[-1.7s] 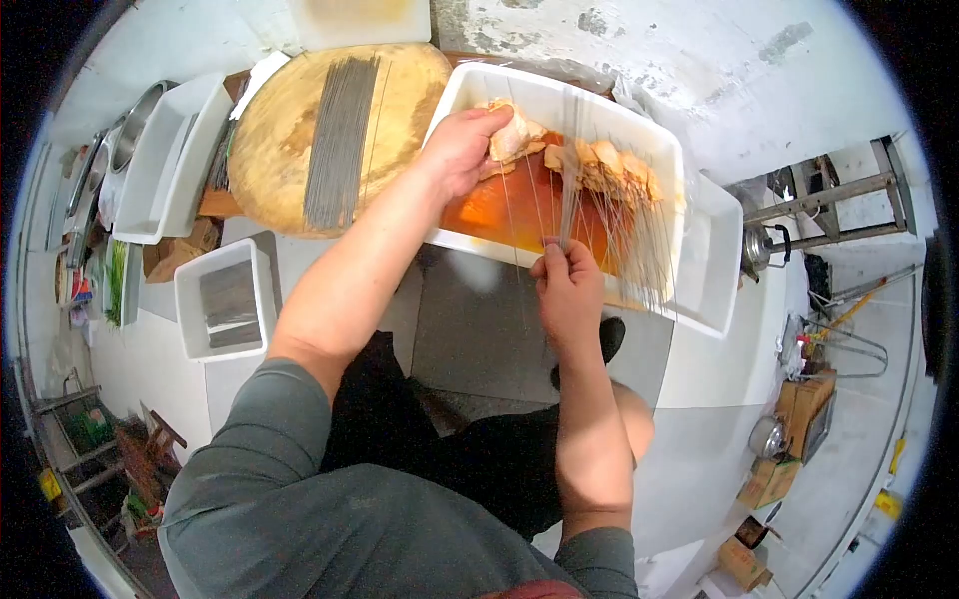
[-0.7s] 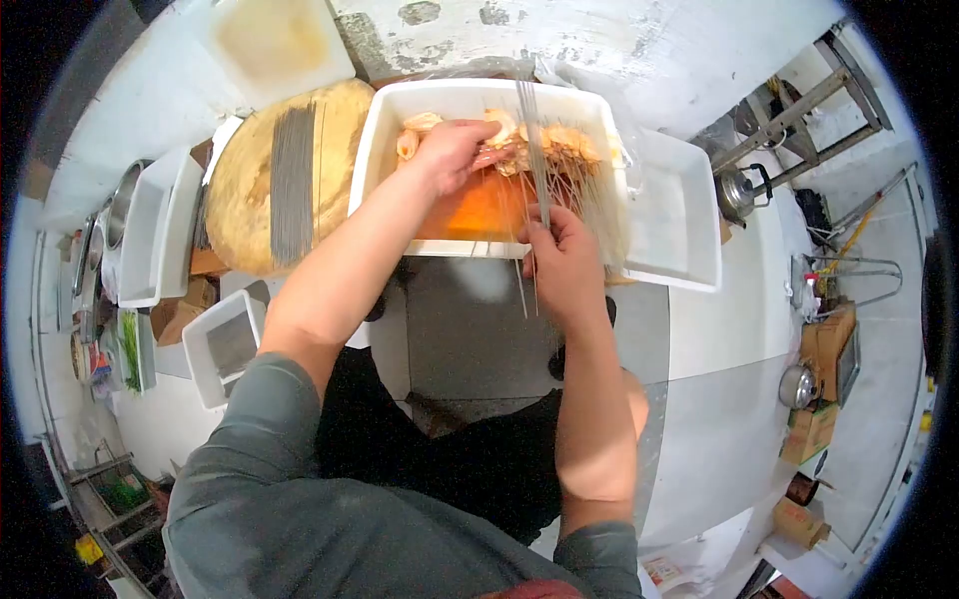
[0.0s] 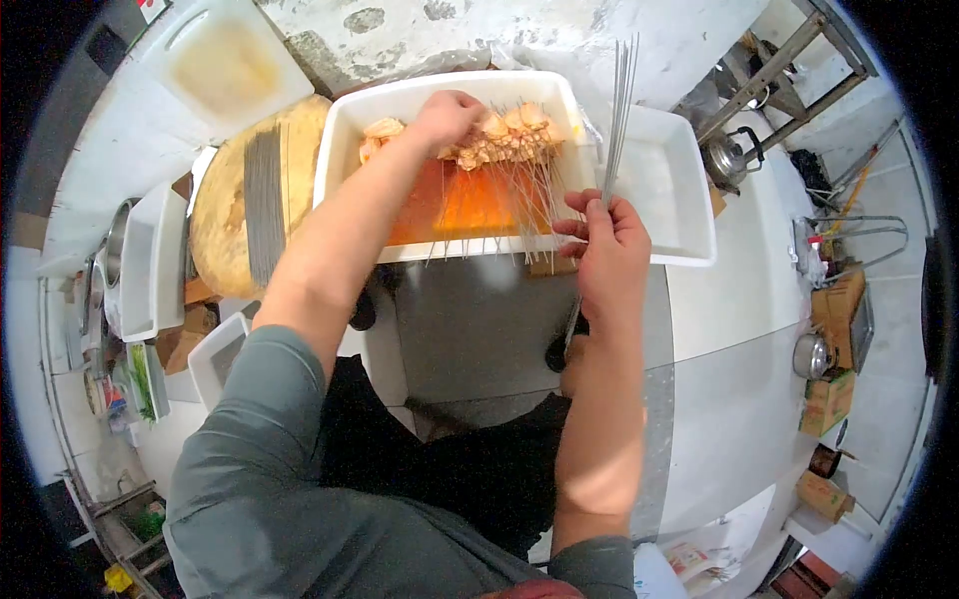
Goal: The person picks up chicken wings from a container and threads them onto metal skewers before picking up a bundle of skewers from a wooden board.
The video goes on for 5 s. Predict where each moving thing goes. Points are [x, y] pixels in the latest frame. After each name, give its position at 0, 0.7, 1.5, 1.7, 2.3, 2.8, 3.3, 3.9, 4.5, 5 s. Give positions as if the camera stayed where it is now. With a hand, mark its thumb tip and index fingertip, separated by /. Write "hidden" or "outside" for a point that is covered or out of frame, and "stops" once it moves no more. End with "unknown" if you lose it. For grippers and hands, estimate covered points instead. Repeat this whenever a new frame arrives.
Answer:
bundle of metal skewers: [611, 165] [616, 161] [457, 223] [448, 217] [426, 214] [434, 211] [433, 212] [430, 208] [432, 200] [415, 196]
marinated chicken wing: [489, 126] [462, 130] stops
marinated chicken wing: [370, 150] [370, 153] [356, 157] [355, 142] [348, 139] [345, 136] [341, 134] [347, 134] [360, 143] [358, 145]
left hand: [484, 109]/[477, 113] [406, 178]/[396, 182] [350, 154]/[363, 150] [346, 137]/[360, 132] [349, 138]/[360, 131] [342, 132]/[356, 127] [328, 127]/[347, 125] [339, 129]/[358, 128] [353, 136]/[372, 138] [345, 135]/[364, 131]
right hand: [597, 201]/[580, 200] [594, 209]/[582, 205] [465, 267]/[466, 262] [451, 266]/[455, 261] [424, 259]/[428, 256] [431, 256]/[433, 252] [432, 257]/[431, 256] [424, 254]/[424, 256] [424, 239]/[427, 251] [410, 238]/[414, 250]

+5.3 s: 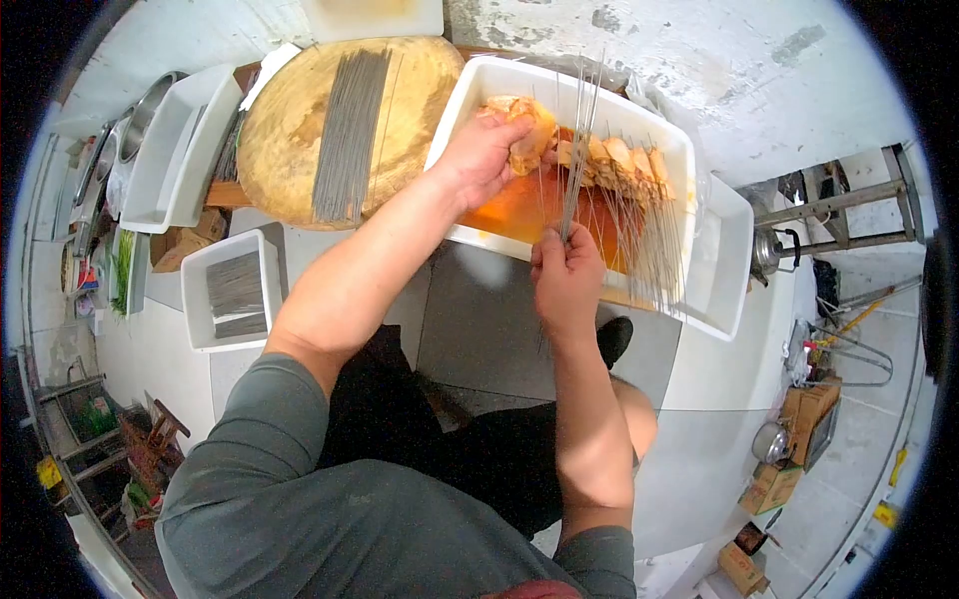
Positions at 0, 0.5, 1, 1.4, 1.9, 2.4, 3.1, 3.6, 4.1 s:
bundle of metal skewers: [572, 192] [580, 185] [583, 190] [572, 213] [571, 220] [571, 225] [570, 224] [574, 214] [574, 197]
marinated chicken wing: [530, 135] [554, 143] [549, 137] [510, 103] [487, 87] [486, 86] [503, 91] [527, 110] [545, 128]
left hand: [528, 120]/[543, 125] [534, 130]/[548, 135] [545, 138]/[549, 141] [510, 97]/[517, 99] [485, 82]/[489, 84] [480, 78]/[495, 82] [505, 88]/[511, 91] [532, 107]/[539, 109] [547, 134]/[553, 137]
right hand: [550, 235]/[544, 244] [562, 231]/[556, 226] [570, 232]/[566, 229] [563, 249]/[564, 247] [561, 267]/[559, 262] [559, 263]/[556, 267] [558, 266]/[554, 268] [558, 254]/[554, 263] [553, 236]/[551, 243]

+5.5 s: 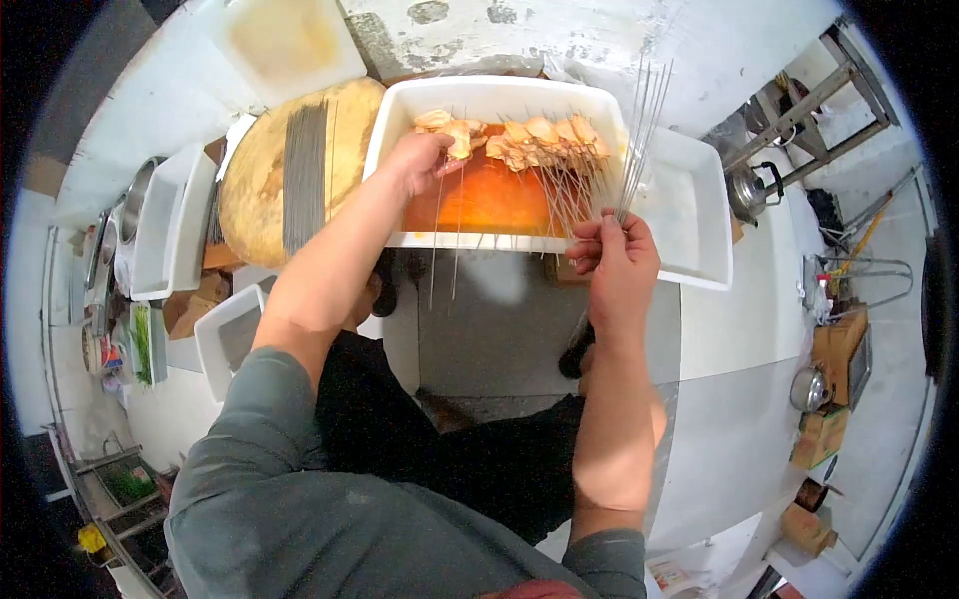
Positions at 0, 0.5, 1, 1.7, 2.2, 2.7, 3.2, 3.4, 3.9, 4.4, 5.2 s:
bundle of metal skewers: [629, 180] [639, 187] [612, 183] [589, 181] [591, 185] [592, 187] [594, 189] [596, 190] [594, 190] [588, 189] [564, 190]
marinated chicken wing: [458, 139] [471, 141] [483, 144] stops
marinated chicken wing: hidden hidden hidden hidden [464, 172] [451, 192] [455, 194] [455, 194] [455, 194] [453, 193] [439, 168]
left hand: [454, 135]/[459, 138] [465, 139]/[449, 138] [475, 140]/[474, 130] [458, 149]/[477, 135] [443, 172]/[465, 157] [461, 176]/[456, 176] [475, 171]/[473, 182] [476, 167]/[478, 176] [458, 161]/[453, 167] [445, 202]/[457, 177] [441, 168]/[431, 167]
right hand: [613, 214]/[600, 219] [621, 226]/[610, 229] [599, 226]/[590, 222] [580, 224]/[573, 222] [583, 228]/[574, 229] [585, 228]/[575, 226] [586, 232]/[577, 229] [587, 233]/[578, 231] [583, 233]/[575, 233] [579, 232]/[570, 229] [562, 236]/[553, 236]

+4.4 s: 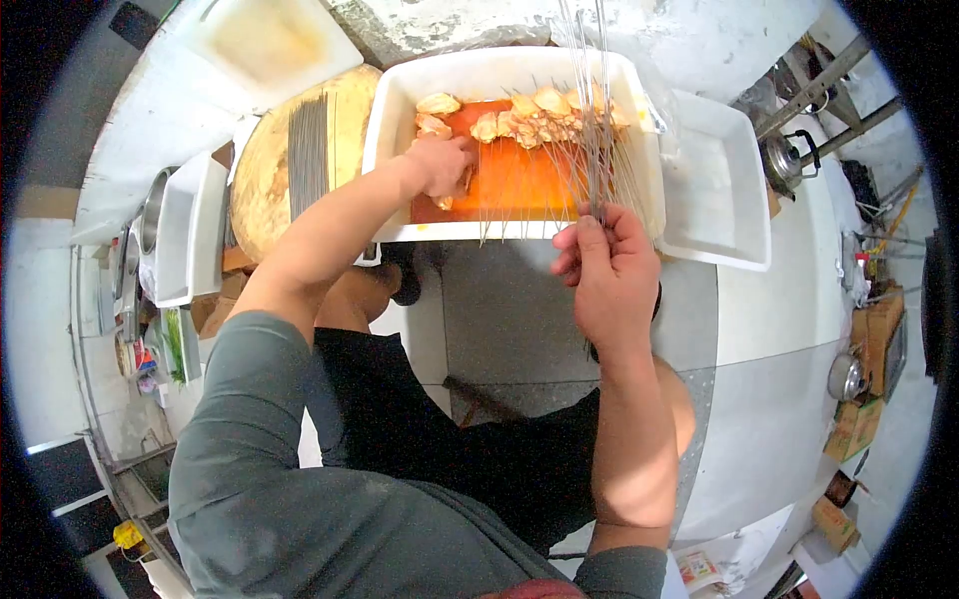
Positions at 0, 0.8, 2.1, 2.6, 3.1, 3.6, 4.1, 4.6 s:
bundle of metal skewers: [596, 168] [569, 170] [493, 204] [504, 203] [498, 207] [501, 207] [502, 201] [496, 181]
marinated chicken wing: [458, 178] [438, 153] [386, 106] [381, 101] [368, 99] [372, 98] [385, 101] [406, 115]
left hand: [452, 188]/[465, 160] [443, 153]/[433, 152] [405, 107]/[414, 101] [396, 99]/[405, 95] [382, 94]/[391, 90] [392, 94]/[398, 94] [404, 99]/[414, 97] [429, 114]/[441, 111]
right hand: [588, 220]/[579, 216] [570, 225]/[561, 224] [493, 250]/[501, 249] [504, 249]/[510, 249] [502, 254]/[502, 252] [505, 252]/[505, 253] [502, 249]/[505, 251] [492, 225]/[494, 229]

